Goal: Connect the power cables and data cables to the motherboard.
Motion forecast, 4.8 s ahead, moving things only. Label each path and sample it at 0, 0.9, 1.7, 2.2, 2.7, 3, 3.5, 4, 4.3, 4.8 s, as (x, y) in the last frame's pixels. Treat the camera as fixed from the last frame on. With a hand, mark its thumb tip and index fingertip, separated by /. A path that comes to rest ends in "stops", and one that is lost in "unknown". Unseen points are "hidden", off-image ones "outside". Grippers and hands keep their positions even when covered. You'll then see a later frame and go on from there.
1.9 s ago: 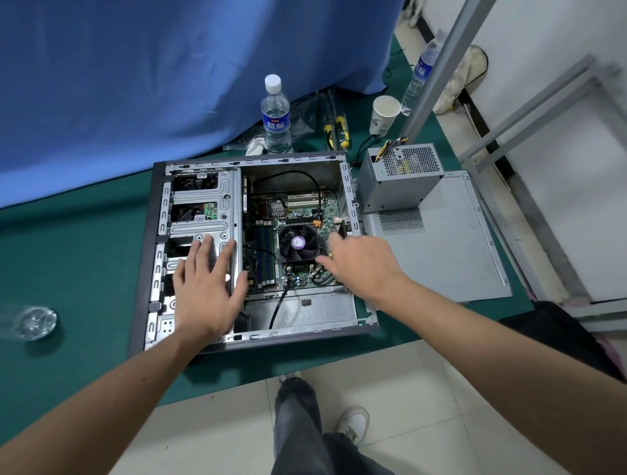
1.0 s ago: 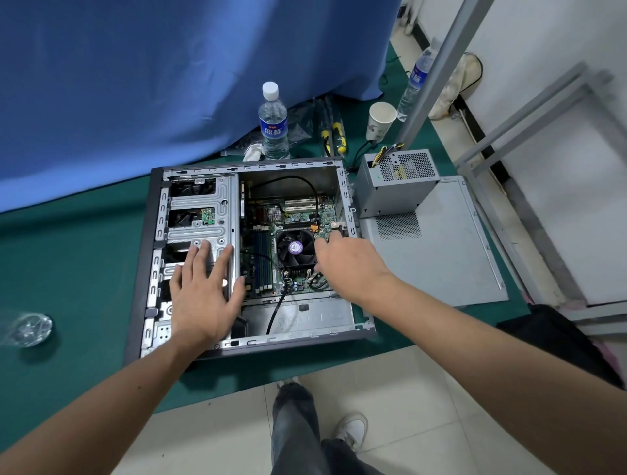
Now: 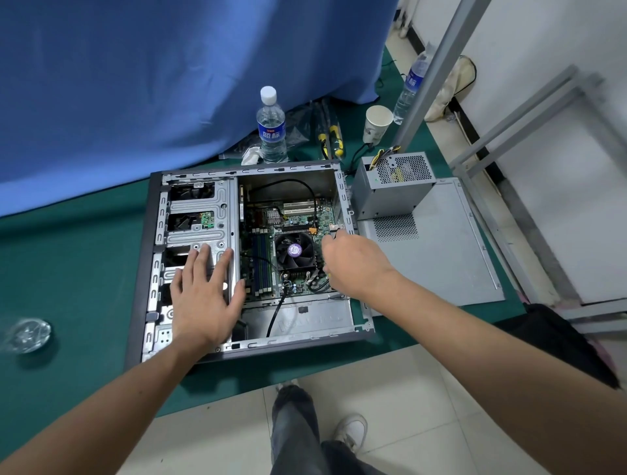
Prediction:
green and yellow screwdriver: hidden (369, 236) (375, 258) (359, 258) (357, 258) (379, 260) (386, 239) (369, 263) (361, 261) (343, 258)
left hand: (238, 279)/(225, 250) (238, 278)/(225, 250) (256, 231)/(232, 205) (256, 231)/(232, 205) (254, 232)/(232, 205) (254, 235)/(233, 205) (282, 264)/(280, 260) (263, 319)/(243, 308) (248, 329)/(252, 287) (260, 316)/(251, 308)
right hand: (330, 260)/(329, 249) (388, 248)/(385, 245) (369, 272)/(372, 277) (362, 271)/(356, 275) (362, 270)/(356, 277) (368, 269)/(368, 273) (364, 250)/(364, 253) (343, 275)/(344, 279) (337, 275)/(338, 278) (324, 273)/(326, 276)

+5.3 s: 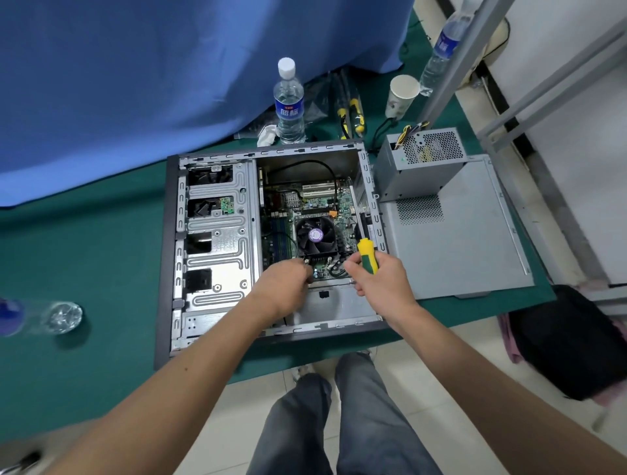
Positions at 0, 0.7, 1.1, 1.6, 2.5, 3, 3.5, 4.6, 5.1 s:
green and yellow screwdriver: (365, 246) (355, 257) (375, 277) (379, 285) (361, 274) (339, 277) (317, 276) (314, 270) (297, 258)
small metal screw: hidden (334, 271) (312, 257) (309, 264) hidden hidden hidden hidden hidden
left hand: (302, 280)/(308, 279) (331, 275)/(335, 269) (313, 262)/(313, 256) (307, 269)/(307, 262) (308, 298)/(313, 296) (294, 293)/(297, 294) (295, 285)/(298, 282) (295, 295)/(297, 294) (298, 293)/(305, 290)
right hand: (346, 261)/(348, 266) (334, 271)/(334, 278) (370, 285)/(390, 295) (381, 294)/(391, 295) (366, 266)/(374, 255) (339, 275)/(347, 266) (313, 282)/(315, 271) (312, 277)/(309, 262) (297, 255)/(292, 244)

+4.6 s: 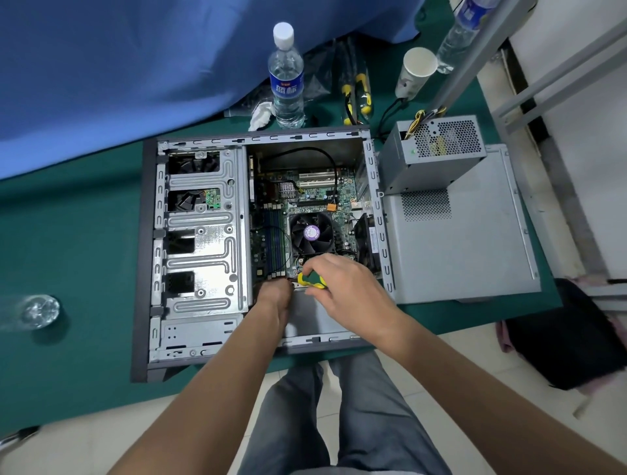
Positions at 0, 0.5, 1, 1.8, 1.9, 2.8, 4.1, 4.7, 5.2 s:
green and yellow screwdriver: (309, 279) (290, 266) hidden hidden hidden (282, 276) hidden hidden hidden
left hand: (288, 294)/(291, 292) (292, 295)/(299, 292) (227, 274)/(214, 240) (225, 266)/(207, 227) stops
right hand: (306, 287)/(304, 269) (290, 263)/(284, 249) (276, 260)/(291, 252) (272, 250)/(291, 247) (281, 253)/(283, 242) (271, 252)/(283, 242) (283, 267)/(278, 259) (268, 265)/(285, 261) (277, 268)/(283, 258)

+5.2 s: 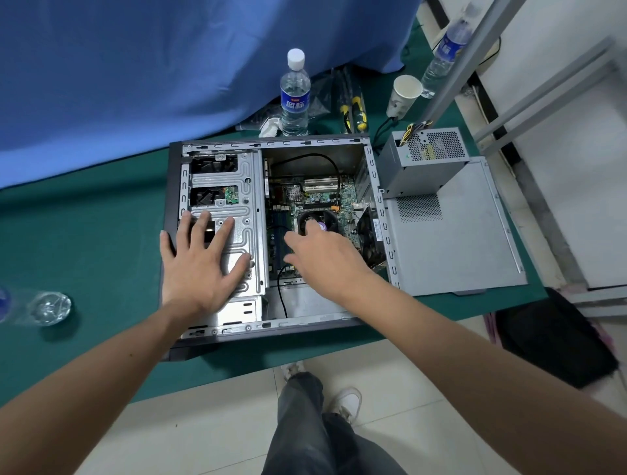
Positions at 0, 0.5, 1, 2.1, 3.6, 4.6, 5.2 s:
left hand: (244, 251)/(226, 219) (245, 251)/(226, 218) (244, 250)/(226, 218) (244, 251)/(226, 219) (244, 252)/(226, 220) (249, 267)/(238, 236) (250, 269)/(239, 239)
right hand: (294, 250)/(299, 242) (284, 255)/(293, 246) (284, 249)/(290, 240) (287, 247)/(304, 243) (292, 233)/(315, 243) (315, 259)/(291, 244) (289, 262)/(290, 244)

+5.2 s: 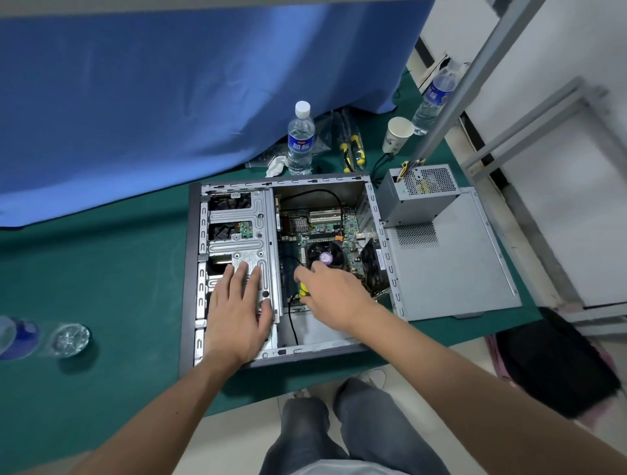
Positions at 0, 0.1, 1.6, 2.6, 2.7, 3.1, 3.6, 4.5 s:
green and yellow screwdriver: (304, 289) (306, 286) (400, 264) (384, 259) (391, 263) (412, 244) (376, 218) (363, 214)
left hand: (264, 299)/(253, 271) (264, 299)/(253, 271) (284, 244)/(260, 210) (284, 241)/(262, 211) (284, 241)/(261, 212) (285, 239)/(261, 214) (301, 235)/(294, 213) (348, 228)/(350, 224)
right hand: (301, 291)/(302, 275) (294, 287)/(312, 278) (396, 277)/(399, 284) (385, 268)/(381, 270) (388, 272)/(387, 274) (397, 252)/(398, 256) (355, 228)/(360, 231) (348, 225)/(347, 229)

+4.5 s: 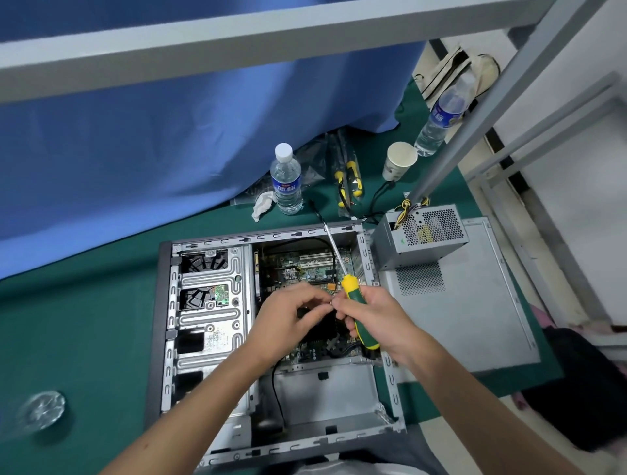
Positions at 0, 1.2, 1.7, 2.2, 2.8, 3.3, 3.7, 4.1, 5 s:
green and yellow screwdriver: (351, 287) (358, 320) (360, 328) (357, 326) (350, 291) (341, 278) (326, 276) (317, 279) (303, 261)
small metal screw: (332, 303) (294, 301) (294, 315) hidden hidden hidden hidden hidden hidden
left hand: (332, 308)/(334, 301) (291, 307)/(290, 301) (293, 318)/(293, 313) (292, 322)/(294, 320) (294, 309)/(295, 308) (292, 295)/(296, 287) (283, 300)/(288, 282) (279, 302)/(284, 288) (284, 289)/(287, 287)
right hand: (332, 302)/(332, 304) (355, 326)/(369, 330) (361, 335)/(374, 339) (378, 332)/(362, 314) (367, 286)/(371, 271) (350, 280)/(357, 265) (330, 280)/(334, 267) (317, 288)/(315, 274) (301, 268)/(295, 255)

